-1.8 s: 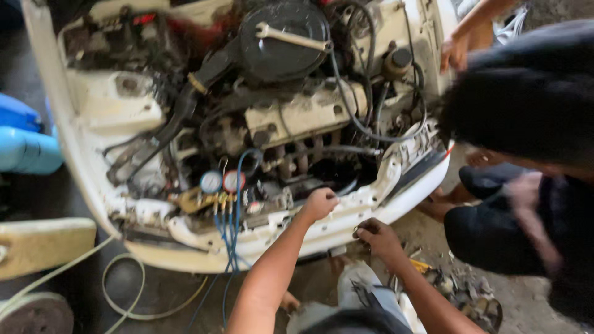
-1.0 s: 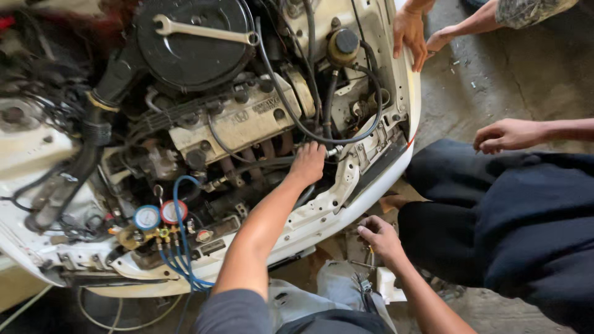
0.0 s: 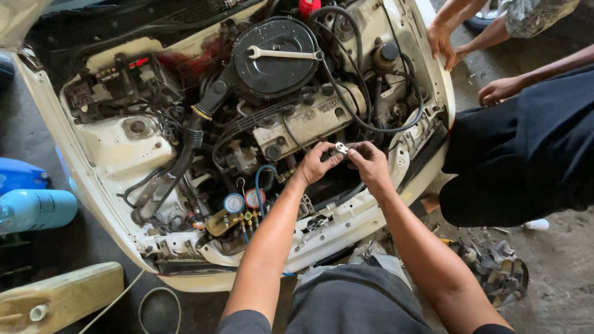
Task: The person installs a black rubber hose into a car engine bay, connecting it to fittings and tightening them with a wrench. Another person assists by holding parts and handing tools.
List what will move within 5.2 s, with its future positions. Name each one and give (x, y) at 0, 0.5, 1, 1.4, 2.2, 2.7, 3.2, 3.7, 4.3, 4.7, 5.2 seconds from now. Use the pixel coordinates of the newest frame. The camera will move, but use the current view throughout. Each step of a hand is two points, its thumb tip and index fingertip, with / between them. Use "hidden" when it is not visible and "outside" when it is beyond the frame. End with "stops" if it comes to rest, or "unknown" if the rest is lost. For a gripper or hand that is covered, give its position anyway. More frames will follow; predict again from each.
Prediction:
black rubber hose with metal end fittings: (320, 160) (315, 158) (310, 163) (310, 165) (322, 170) (326, 168) (316, 170) (313, 167) (322, 164) (326, 167) (328, 172)
left hand: (342, 157)/(338, 148) (336, 147)/(334, 154) (337, 146)/(340, 146) (333, 135)/(342, 140) (352, 147)/(355, 145) (362, 187)/(356, 180) (342, 182)/(338, 175) (336, 182)/(333, 176) (369, 179)/(357, 173) (369, 191)/(360, 182) (375, 190)/(362, 185)
right hand: (349, 148)/(347, 146) (340, 147)/(339, 146) (359, 96)/(387, 59) (348, 125)/(347, 114) (354, 151)/(355, 145) (371, 190)/(371, 182) (352, 184)/(354, 177) (341, 180)/(344, 177) (381, 171)/(381, 166) (390, 182)/(384, 181) (382, 165)/(374, 167)

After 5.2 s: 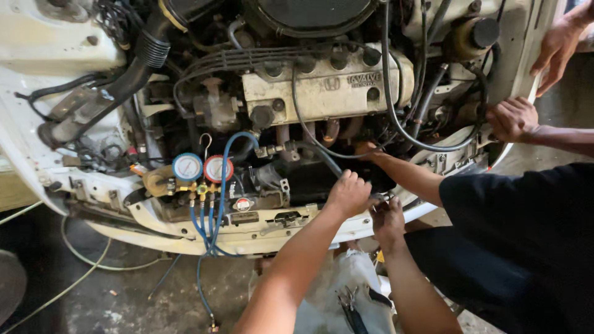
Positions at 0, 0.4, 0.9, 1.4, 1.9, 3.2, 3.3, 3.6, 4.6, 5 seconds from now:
black rubber hose with metal end fittings: (330, 163) (332, 163) (333, 165) (332, 167) (331, 162) (327, 163) (326, 164) (343, 162) (335, 169) (336, 171)
left hand: (377, 205)/(364, 193) (376, 205)/(366, 197) (376, 206)/(364, 197) (380, 179)/(367, 178) (373, 165)/(366, 162) (364, 165)/(363, 160) (361, 175)/(364, 169) (344, 166)/(346, 154) (321, 172)/(318, 159) (335, 177)/(324, 170)
right hand: (400, 183)/(390, 181) (395, 187)/(385, 181) (393, 187)/(384, 180) (388, 146)/(369, 148) (382, 140)/(361, 136) (365, 133)/(355, 134) (363, 137)/(354, 138) (369, 136)/(363, 135) (362, 140)/(363, 141) (363, 135)/(361, 134)

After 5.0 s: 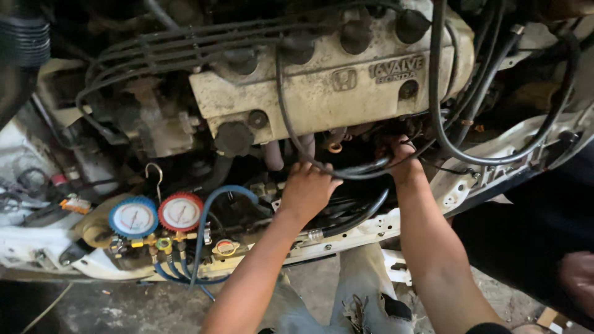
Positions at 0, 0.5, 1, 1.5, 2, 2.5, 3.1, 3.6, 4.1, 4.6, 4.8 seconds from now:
black rubber hose with metal end fittings: (342, 173) (345, 161) (344, 156) (342, 153) (342, 151) (344, 149) (333, 146) stops
left hand: (340, 183)/(325, 172) (346, 172)/(339, 154) (347, 166)/(338, 148) (350, 162)/(339, 143) (350, 162)/(341, 142) (348, 160)/(339, 141) (343, 158)/(334, 142) stops
right hand: (375, 119)/(374, 120) (399, 124)/(382, 132) outside outside outside outside outside outside outside (397, 172)/(389, 163) (383, 151)/(395, 140)

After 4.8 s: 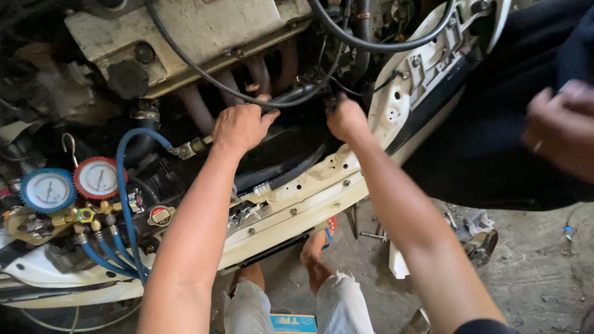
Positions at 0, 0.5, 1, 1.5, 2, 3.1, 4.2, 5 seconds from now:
black rubber hose with metal end fittings: (267, 105) (262, 105) (256, 112) (245, 114) (245, 116) (244, 122) (240, 127) (240, 128)
left hand: (276, 115)/(267, 102) (271, 113)/(266, 100) (307, 148)/(297, 142) (315, 82)/(311, 85) (316, 89)/(318, 85) (314, 95)/(317, 92) stops
right hand: (325, 103)/(334, 90) (310, 89)/(315, 71) (311, 91)/(317, 78) (319, 93)/(320, 81) (320, 96)/(320, 88) (323, 121)/(322, 117) (327, 91)/(315, 82) (336, 85)/(320, 73)

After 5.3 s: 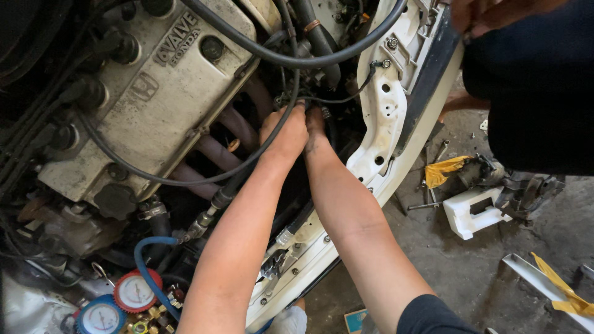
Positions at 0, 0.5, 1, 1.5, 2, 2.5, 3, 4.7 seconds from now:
left hand: (297, 114)/(300, 104) (298, 115)/(301, 106) (300, 113)/(302, 106) (302, 114)/(303, 108) (304, 115)/(304, 108) (306, 113)/(306, 107) (308, 110)/(307, 107) (278, 110)/(261, 106)
right hand: (311, 86)/(291, 87) (313, 88)/(294, 88) (314, 85)/(295, 86) (315, 87)/(297, 88) (315, 87)/(298, 87) (313, 84)/(296, 82) (312, 79)/(295, 77) (396, 192)/(418, 174)

